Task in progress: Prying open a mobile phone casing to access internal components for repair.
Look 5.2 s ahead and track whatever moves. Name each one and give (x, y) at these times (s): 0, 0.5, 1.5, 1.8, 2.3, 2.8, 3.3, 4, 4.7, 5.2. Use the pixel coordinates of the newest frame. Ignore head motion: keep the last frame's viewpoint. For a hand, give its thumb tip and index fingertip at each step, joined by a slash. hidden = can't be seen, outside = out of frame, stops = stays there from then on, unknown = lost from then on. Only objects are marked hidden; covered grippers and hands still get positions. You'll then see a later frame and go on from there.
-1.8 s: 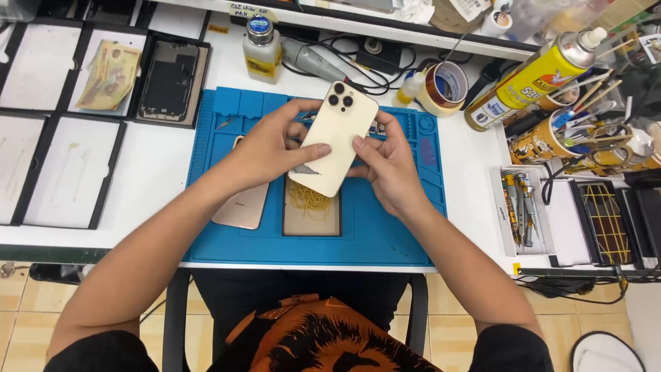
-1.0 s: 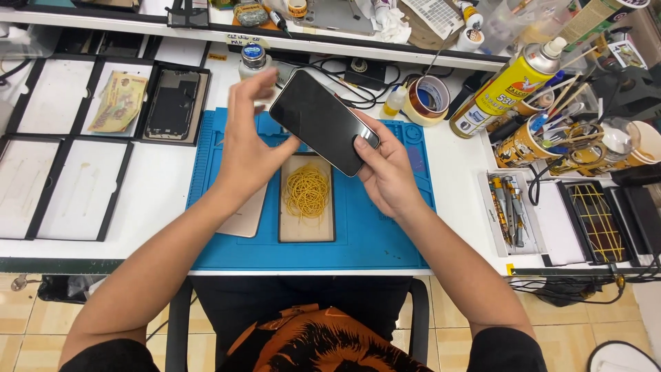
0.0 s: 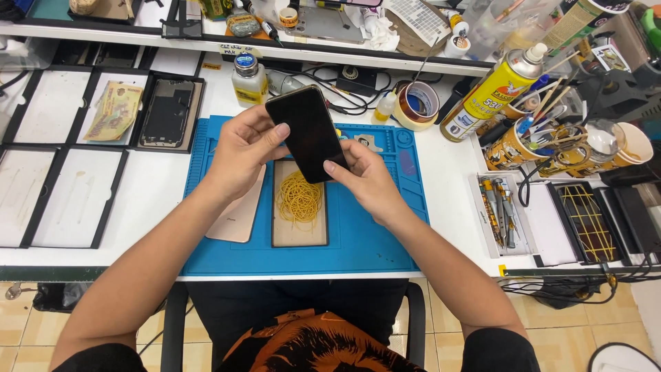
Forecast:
gold phone housing: (307, 134) (307, 140) (354, 155) (348, 169) (335, 180) (317, 193) (316, 169) (336, 243) (330, 201) (307, 183)
black phone screen: (307, 134) (307, 140) (355, 155) (349, 169) (336, 180) (318, 193) (316, 169) (323, 187) (330, 206) (307, 186)
shallow box of yellow rubber bands: (299, 203) (299, 203) (302, 217) (301, 218) (224, 196) (185, 201) (176, 201) stops
small razor blade: (308, 153) (308, 153) (308, 153) (308, 153) (308, 153) hidden hidden (302, 152) (302, 150) (314, 121)
left hand: (289, 125)/(293, 108) (288, 124)/(294, 110) (287, 173)/(289, 172) (282, 173)/(288, 172) (220, 145)/(226, 145) (186, 150)/(190, 152) (217, 125)/(215, 93) (334, 240)/(332, 234) (329, 210)/(326, 198) (317, 182)/(309, 165)
right hand: (325, 164)/(321, 149) (332, 155)/(321, 145) (373, 123)/(371, 107) (358, 130)/(353, 118) (339, 144)/(333, 133) (322, 163)/(316, 150) (334, 149)/(335, 131) (312, 152)/(310, 148) (308, 148)/(301, 143) (314, 123)/(316, 119)

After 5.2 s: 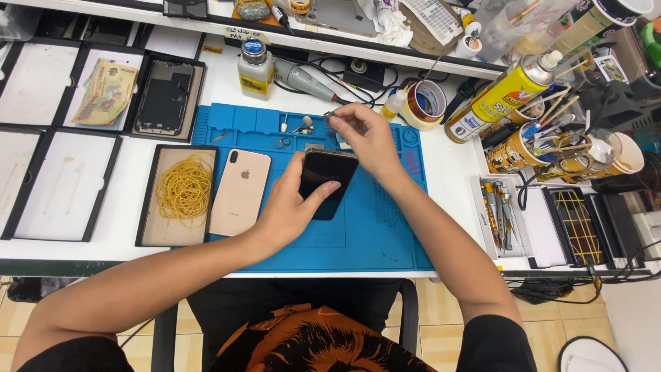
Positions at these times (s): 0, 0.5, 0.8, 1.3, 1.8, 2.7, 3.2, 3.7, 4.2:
gold phone housing: (325, 183) (321, 178) (320, 180) (360, 220) (328, 186) (327, 183) (336, 187) stops
black phone screen: (325, 186) (321, 181) (320, 182) (324, 185) (328, 188) (327, 186) (335, 190) stops
small razor blade: (329, 117) (332, 164) (331, 157) (335, 164) (339, 172) (337, 165) (347, 164) (339, 182) (343, 174)
left hand: (336, 183)/(328, 164) (334, 179)/(323, 159) (332, 181)/(325, 161) (351, 227)/(359, 206) (338, 190)/(338, 170) (343, 184)/(330, 152) (357, 187)/(334, 148) (309, 273)/(261, 272) (349, 298)/(333, 277)
right hand: (329, 119)/(331, 115) (343, 164)/(333, 159) (341, 153)/(334, 153) (509, 169)/(503, 174) (349, 162)/(342, 165) (345, 160)/(341, 161) (349, 154)/(348, 152) (341, 180)/(342, 174) (348, 171)/(346, 167)

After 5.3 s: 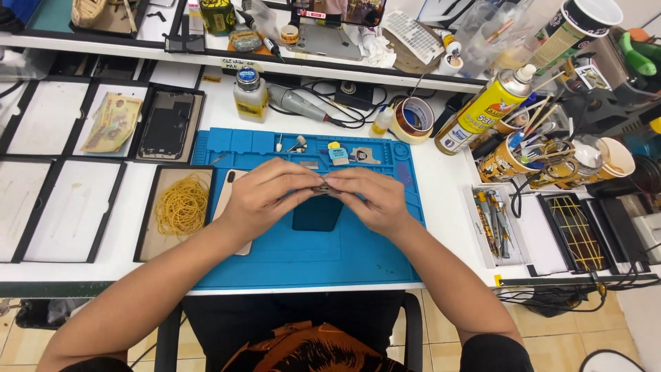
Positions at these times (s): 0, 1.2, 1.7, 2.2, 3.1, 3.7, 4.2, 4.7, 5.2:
gold phone housing: (318, 205) (319, 204) (325, 194) (324, 198) (323, 199) (323, 210) (325, 210) (304, 182) (306, 183)
black phone screen: (317, 210) (318, 208) (325, 196) (324, 200) (322, 203) (321, 215) (322, 214) (303, 188) (304, 190)
small razor blade: (322, 187) (322, 182) (334, 162) (333, 168) (329, 181) (342, 146) (320, 174) hidden hidden
left hand: (318, 188)/(322, 181) (319, 185)/(321, 178) (336, 217)/(313, 172) (338, 216)/(310, 170) (345, 223)/(308, 179) (342, 224)/(304, 196) (344, 226)/(302, 197) (326, 195)/(280, 170) (327, 203)/(291, 168)
right hand: (332, 188)/(327, 178) (335, 182)/(333, 181) (347, 164)/(347, 169) (346, 170)/(347, 178) (338, 182)/(342, 189) (352, 151)/(352, 149) (327, 175)/(329, 165) (333, 181)/(321, 168) (326, 189)/(310, 175)

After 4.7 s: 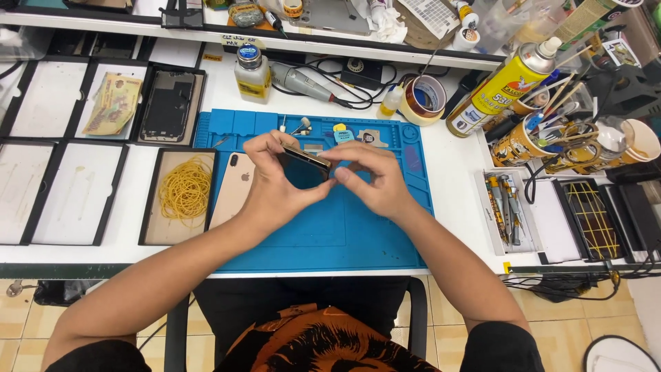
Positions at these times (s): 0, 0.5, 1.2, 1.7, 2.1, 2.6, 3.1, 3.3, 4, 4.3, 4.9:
gold phone housing: (306, 165) (307, 167) (323, 162) (325, 174) (315, 173) (296, 150) (285, 137) (271, 132) (275, 135) stops
black phone screen: (305, 172) (305, 174) (323, 164) (325, 171) (315, 168) (300, 149) (313, 124) (319, 124) (327, 127) stops
left hand: (329, 179)/(280, 152) (329, 187)/(292, 150) (338, 194)/(316, 134) (311, 198)/(325, 131) (308, 198)/(303, 103) (301, 143)/(277, 81) (288, 120)/(267, 64) (255, 102)/(251, 68) (262, 113)/(245, 84) (267, 110)/(248, 75) (285, 125)/(261, 72)
right hand: (336, 165)/(323, 151) (328, 173)/(311, 158) (334, 192)/(326, 150) (341, 193)/(330, 152) (334, 198)/(332, 152) (312, 182)/(311, 152) (335, 156)/(324, 129) (348, 145)/(326, 125) (333, 159)/(336, 128) stops

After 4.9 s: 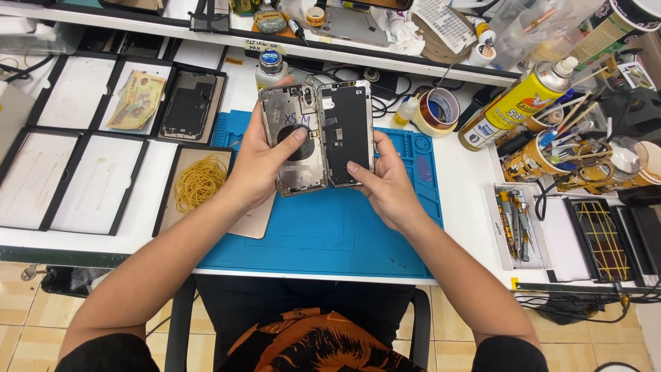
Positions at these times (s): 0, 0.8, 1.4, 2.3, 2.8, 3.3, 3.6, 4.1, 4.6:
black phone screen: (347, 133) (344, 135) (357, 126) (374, 113) (377, 116) (378, 119) (373, 124) stops
left hand: (308, 128)/(288, 77) (272, 107)/(279, 83) (270, 108)/(277, 79) (271, 105)/(278, 84) (251, 100)/(283, 80) (253, 101)/(283, 75) (258, 103)/(285, 79) stops
right hand: (348, 165)/(354, 135) (345, 165)/(352, 132) (358, 151)/(361, 121) (365, 147)/(422, 98) (398, 137)/(399, 97) (419, 123)/(365, 128) (413, 126)/(358, 134) stops

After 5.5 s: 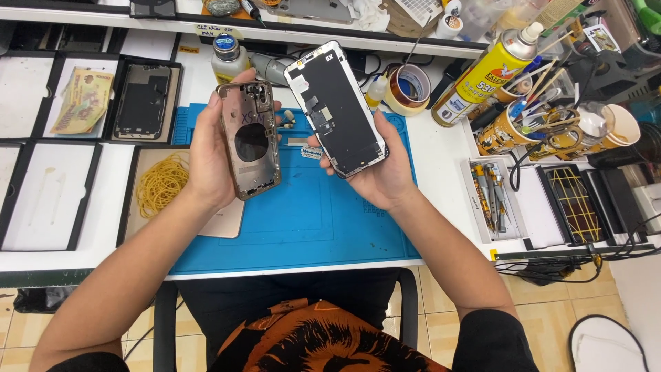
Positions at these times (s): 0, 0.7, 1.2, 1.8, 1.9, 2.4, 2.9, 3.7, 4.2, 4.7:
gold phone housing: (250, 139) (250, 141) (247, 143) (257, 145) (264, 153) (264, 153) (271, 165) (314, 219) stops
black phone screen: (337, 110) (337, 111) (335, 114) (299, 131) (293, 135) (306, 135) (319, 140) (314, 141) (301, 152) (302, 151)
left hand: (216, 98)/(255, 74) (217, 97)/(255, 76) (215, 98)/(252, 73) (231, 108)/(248, 75) (247, 119)/(254, 86) (251, 128)/(247, 76) (259, 126)/(272, 93) (278, 230)/(298, 186) (263, 125)/(266, 113) (263, 121)/(268, 114)
right hand: (377, 112)/(325, 112) (380, 117)/(325, 115) (377, 120)/(325, 115) (307, 173)/(313, 115) (301, 178)/(308, 118) (324, 156)/(303, 127) (348, 175)/(315, 136) (351, 148)/(306, 135) (324, 154)/(289, 144) (325, 154)/(292, 143)

